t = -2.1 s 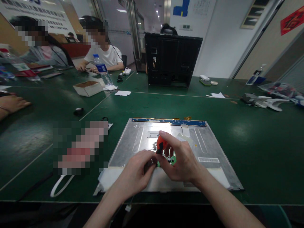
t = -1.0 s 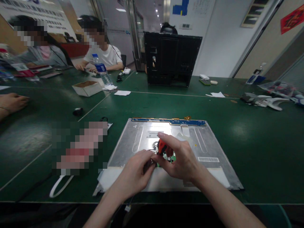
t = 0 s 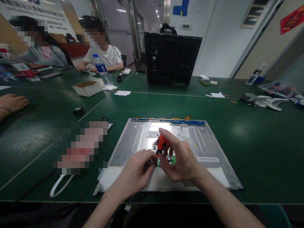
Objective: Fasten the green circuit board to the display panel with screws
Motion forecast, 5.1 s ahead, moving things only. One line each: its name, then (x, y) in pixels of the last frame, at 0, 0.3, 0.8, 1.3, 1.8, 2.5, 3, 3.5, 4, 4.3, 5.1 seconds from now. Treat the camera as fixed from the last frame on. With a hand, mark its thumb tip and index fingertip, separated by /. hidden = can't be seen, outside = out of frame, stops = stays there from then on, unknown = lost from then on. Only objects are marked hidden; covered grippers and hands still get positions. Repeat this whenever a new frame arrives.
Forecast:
right hand: (162, 157)/(159, 131) (160, 154)/(158, 131) (161, 154)/(159, 130) (158, 156)/(157, 132) (161, 153)/(158, 132) (157, 154)/(158, 134) (158, 152)/(158, 130) (157, 155)/(159, 134) (161, 154)/(161, 131) (158, 154)/(159, 134) (157, 153)/(157, 133)

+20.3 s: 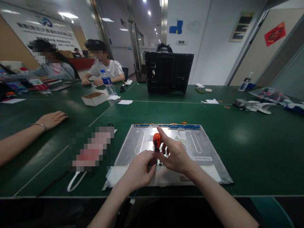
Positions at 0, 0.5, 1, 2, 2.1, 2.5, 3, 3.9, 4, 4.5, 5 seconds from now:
orange and black screwdriver: (157, 143) (159, 142) (158, 143) (163, 140) (164, 140) (182, 127) (194, 123) (191, 129) stops
left hand: (153, 165)/(154, 166) (154, 164)/(156, 166) (154, 164)/(155, 167) (152, 165)/(153, 167) (152, 165)/(154, 165) (146, 150)/(148, 150) (161, 137)/(161, 135) (155, 133)/(155, 136) (152, 132)/(153, 135) (155, 132)/(155, 137) (157, 139)/(156, 141)
right hand: (155, 152)/(157, 127) (159, 152)/(160, 126) (158, 153)/(159, 126) (161, 147)/(167, 123) (161, 147)/(167, 123) (177, 132)/(187, 110) (191, 126)/(196, 110) (188, 131)/(190, 119) stops

